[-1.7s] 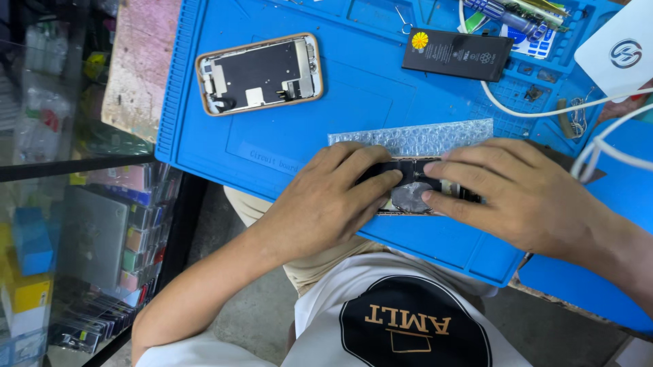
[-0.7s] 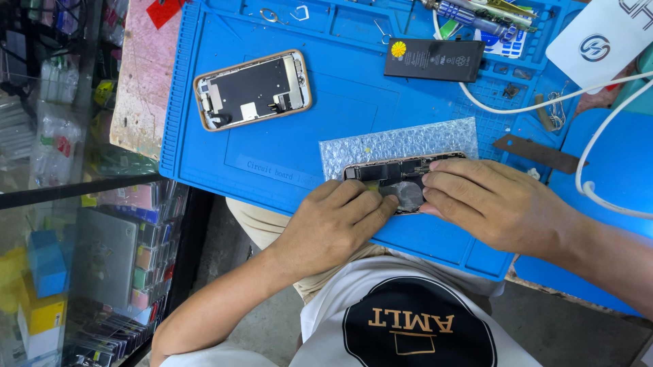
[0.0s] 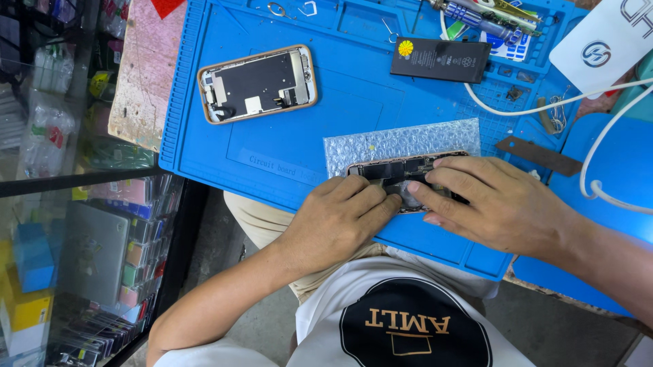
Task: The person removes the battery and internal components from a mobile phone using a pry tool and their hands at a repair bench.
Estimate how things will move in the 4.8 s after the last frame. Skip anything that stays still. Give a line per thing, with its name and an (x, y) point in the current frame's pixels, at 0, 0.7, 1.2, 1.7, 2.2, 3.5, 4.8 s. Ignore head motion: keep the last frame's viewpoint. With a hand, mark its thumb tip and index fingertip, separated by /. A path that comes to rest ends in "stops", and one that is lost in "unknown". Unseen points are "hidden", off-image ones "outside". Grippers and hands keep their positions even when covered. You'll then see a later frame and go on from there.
opened phone body with exposed internals: (408, 185) (406, 182) (406, 183) (409, 183) (406, 178) (406, 185) (424, 194)
left hand: (384, 217)/(395, 201) (380, 218)/(394, 201) (383, 219)/(395, 202) (392, 229)/(397, 202) (389, 222)/(392, 197) (398, 228)/(397, 175) (401, 197)/(406, 173)
right hand: (428, 222)/(412, 190) (421, 224)/(409, 182) (421, 215)/(413, 178) (427, 208)/(416, 177) (426, 205)/(413, 174) (418, 221)/(419, 168) (431, 194)/(426, 170)

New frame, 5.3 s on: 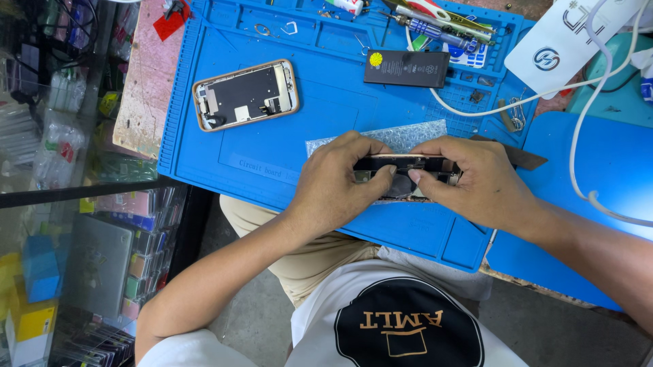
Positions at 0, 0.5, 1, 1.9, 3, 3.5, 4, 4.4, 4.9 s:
opened phone body with exposed internals: (406, 176) (404, 174) (399, 175) (399, 173) (395, 171) (390, 181) (383, 154) (357, 168) (355, 155)
left hand: (389, 173)/(386, 158) (381, 171)/(381, 159) (378, 188)/(386, 140) (375, 190)/(375, 152) (383, 209)/(368, 150) (377, 216)/(368, 156) (367, 195)/(356, 136) (350, 212)/(333, 154) (368, 270)/(391, 265)
right hand: (413, 178)/(409, 159) (411, 174)/(411, 135) (404, 187)/(397, 141) (415, 183)/(409, 159) (411, 190)/(402, 158) unknown

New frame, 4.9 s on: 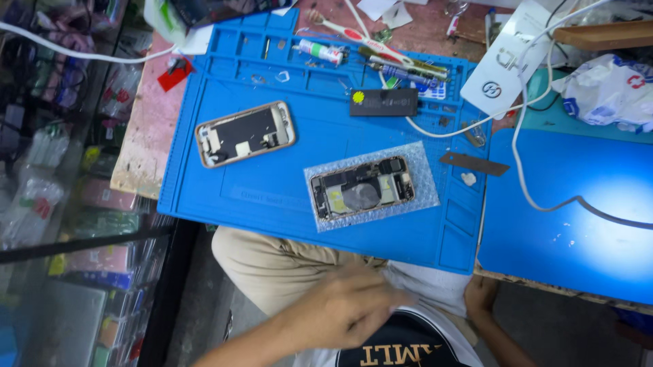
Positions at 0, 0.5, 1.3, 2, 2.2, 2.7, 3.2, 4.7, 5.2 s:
opened phone body with exposed internals: (362, 188) (362, 188) (358, 187) (338, 124) stops
black phone battery: (384, 102) (391, 89) (285, 198) (309, 166) (322, 160) (329, 177) (329, 183) (327, 174) (323, 183)
left hand: (380, 298)/(402, 289) (385, 103)/(390, 79) (281, 203)/(286, 180) (305, 185)/(304, 146) (320, 178)/(314, 142) (320, 189)/(329, 152) (314, 187)/(337, 162) (332, 198)/(314, 162) (335, 202)/(303, 166)
right hand: (462, 269)/(467, 251) (463, 282)/(463, 264) (377, 212)/(361, 156) (325, 178)/(328, 154) (337, 158)/(339, 146) (339, 176)/(335, 166) (336, 183)/(340, 177) (341, 172)/(330, 169) (335, 182)/(333, 185)

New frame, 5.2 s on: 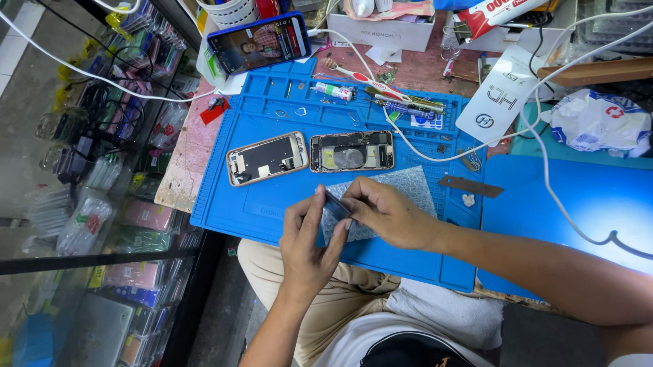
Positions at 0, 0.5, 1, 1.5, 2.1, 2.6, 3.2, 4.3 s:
black phone battery: (336, 204) (338, 219) (334, 216) (333, 220) (330, 218) (335, 223) (326, 219) (335, 220)
left hand: (346, 221)/(319, 187) (346, 232)/(330, 201) (347, 230)/(324, 199) (340, 232)/(326, 206) (338, 231)/(324, 208) (348, 238)/(334, 215) (341, 232)/(321, 212) (351, 233)/(332, 218)
right hand: (346, 204)/(344, 207) (349, 228)/(353, 213) (343, 220)/(341, 222) (344, 221)/(344, 220) (346, 234)/(345, 223) (348, 233)/(355, 223) (340, 231)/(341, 214) (342, 227)/(351, 217)

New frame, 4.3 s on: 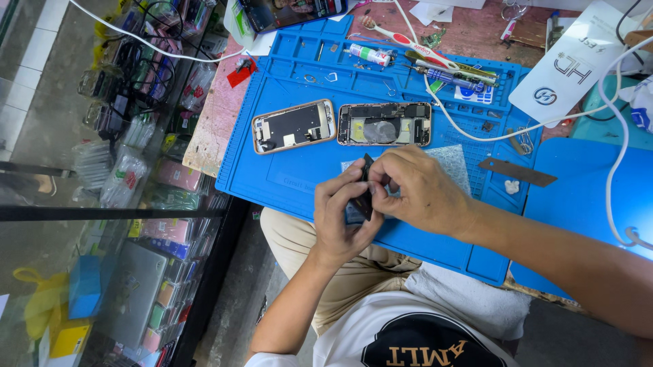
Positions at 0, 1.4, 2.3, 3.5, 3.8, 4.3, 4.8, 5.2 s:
black phone battery: (363, 188) (365, 192) (354, 185) (340, 283) (342, 255) (320, 243) (241, 225) (318, 154)
small strip of adhesive film: hidden hidden hidden (361, 277) (363, 260) (344, 249) (362, 242) (364, 234)
left hand: (380, 201)/(361, 185) (377, 204)/(364, 180) (364, 195)/(348, 170) (369, 287)/(352, 263) (366, 276)/(353, 251) (339, 270)/(331, 245) (245, 235)/(261, 195) (325, 171)/(342, 125)
right hand: (371, 195)/(381, 185) (378, 191)/(383, 180) (374, 170)/(379, 167) (369, 272)/(382, 263) (369, 259)/(385, 255) (355, 247)/(367, 243) (358, 250)/(359, 246) (362, 246)/(355, 242)

